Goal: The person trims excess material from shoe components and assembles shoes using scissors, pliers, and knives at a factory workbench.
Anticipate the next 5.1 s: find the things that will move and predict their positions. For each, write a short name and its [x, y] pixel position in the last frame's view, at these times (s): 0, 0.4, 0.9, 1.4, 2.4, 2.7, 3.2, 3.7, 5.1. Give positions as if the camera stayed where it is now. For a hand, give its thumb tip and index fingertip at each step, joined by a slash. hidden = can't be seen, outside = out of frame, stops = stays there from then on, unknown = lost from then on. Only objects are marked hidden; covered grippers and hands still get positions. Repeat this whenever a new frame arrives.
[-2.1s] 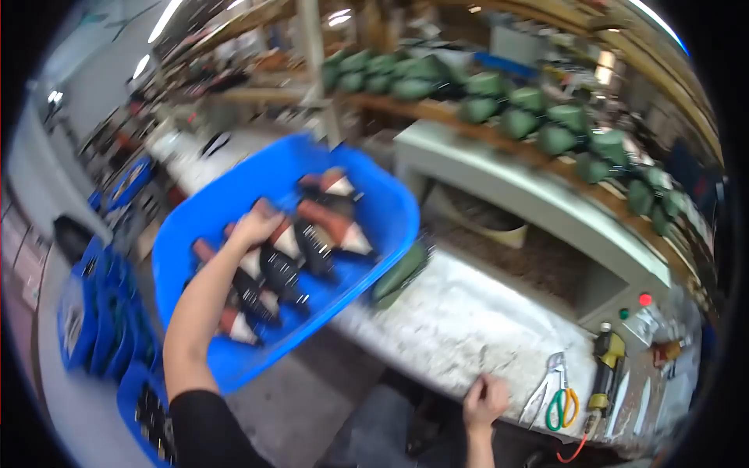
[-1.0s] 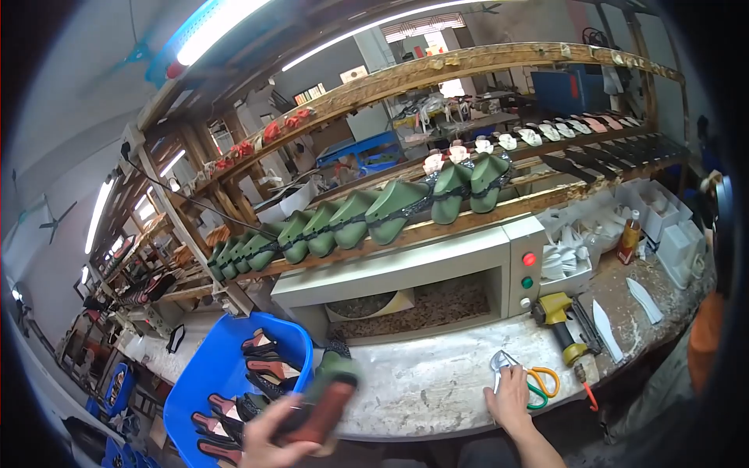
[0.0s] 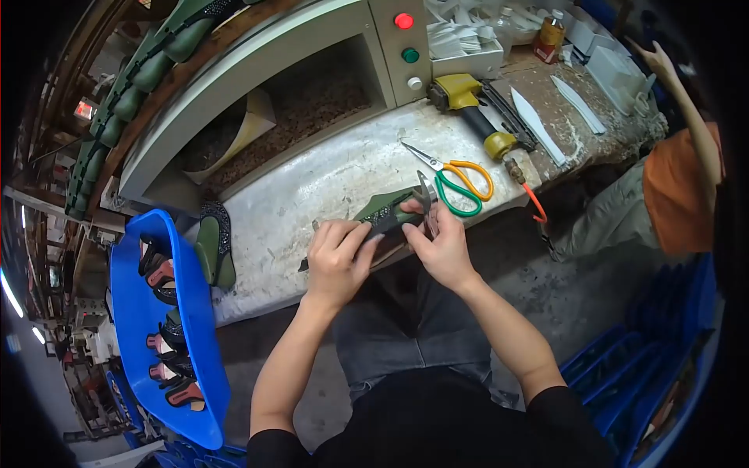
black glitter shoe on green last: [374, 222] [385, 229] [382, 227] [383, 224] [377, 229] [380, 227] [384, 226] [384, 226] [370, 203]
metal lasting pliers: [426, 205] [425, 262] [405, 256] [408, 251] [403, 276] [389, 265] [386, 264] [430, 272] [392, 234]
left hand: [372, 249]/[365, 219] [376, 249]/[383, 218] [367, 255]/[387, 221] [371, 246]/[384, 206] [352, 254]/[358, 233] [354, 253]/[357, 237] [357, 255]/[356, 216] [366, 254]/[358, 214] [351, 232]/[346, 206]
right hand: [408, 227]/[408, 203] [428, 276]/[428, 272] [406, 261]/[411, 253] [414, 267]/[417, 262] [399, 289]/[400, 294] [382, 275]/[379, 280] [382, 275]/[386, 278] [408, 287]/[410, 277] [391, 248]/[402, 241]

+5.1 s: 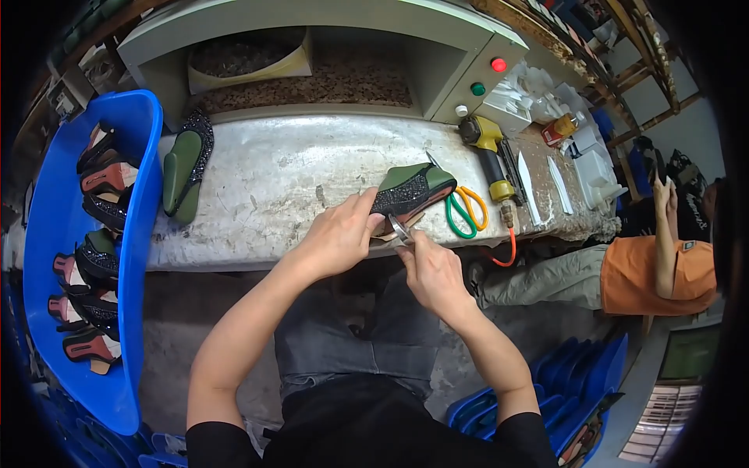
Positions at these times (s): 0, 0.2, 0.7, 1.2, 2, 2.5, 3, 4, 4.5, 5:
metal lasting pliers: [403, 235] [406, 247] [399, 241] [400, 241] [401, 237] [399, 237] [400, 252] [378, 221] [419, 222] [414, 251]
left hand: [371, 218]/[371, 192] [373, 221]/[371, 196] [370, 220]/[369, 197] [369, 218]/[367, 194] [374, 215]/[370, 198] [375, 214]/[364, 200] [380, 220]/[365, 206] [368, 239]/[364, 214] [369, 224]/[365, 198] [360, 252]/[354, 204]
right hand: [404, 248]/[413, 244] [402, 260]/[410, 258] [397, 258]/[406, 250] [395, 256]/[403, 249] [398, 253]/[408, 248] [393, 251]/[404, 247] [394, 263]/[391, 268] [389, 251]/[392, 233] [387, 224]/[390, 210] [389, 243]/[393, 235]

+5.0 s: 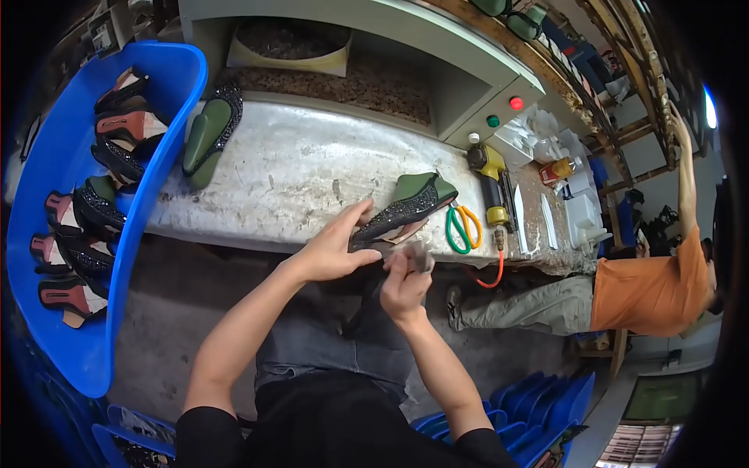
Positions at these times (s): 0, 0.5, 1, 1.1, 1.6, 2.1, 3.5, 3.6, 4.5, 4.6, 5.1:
black glitter shoe on green last: [401, 213] [405, 204] [406, 240] [402, 250] [405, 263] [415, 225] [400, 214] [401, 214] [404, 215] stops
metal lasting pliers: [415, 259] [399, 232] [476, 248] [480, 262] [448, 312] [427, 304] [412, 236] [418, 238] [409, 236] [408, 234] [429, 263]
left hand: [367, 251]/[368, 206] [385, 255]/[388, 213] [363, 231]/[359, 213] [364, 231]/[359, 217] [413, 303]/[395, 250] [401, 235]/[428, 216] [378, 217]/[397, 193] [380, 215]/[394, 195] [382, 222]/[403, 199] [383, 220]/[404, 195] [418, 234]/[430, 207]
right hand: [394, 248]/[398, 241] [395, 256]/[398, 248] [471, 241]/[465, 228] [477, 253]/[474, 239] [452, 305]/[444, 291] [418, 307]/[414, 302] [404, 254]/[412, 247] [416, 253]/[424, 246] [396, 247]/[403, 234] [396, 244]/[404, 231] [422, 272]/[413, 268]

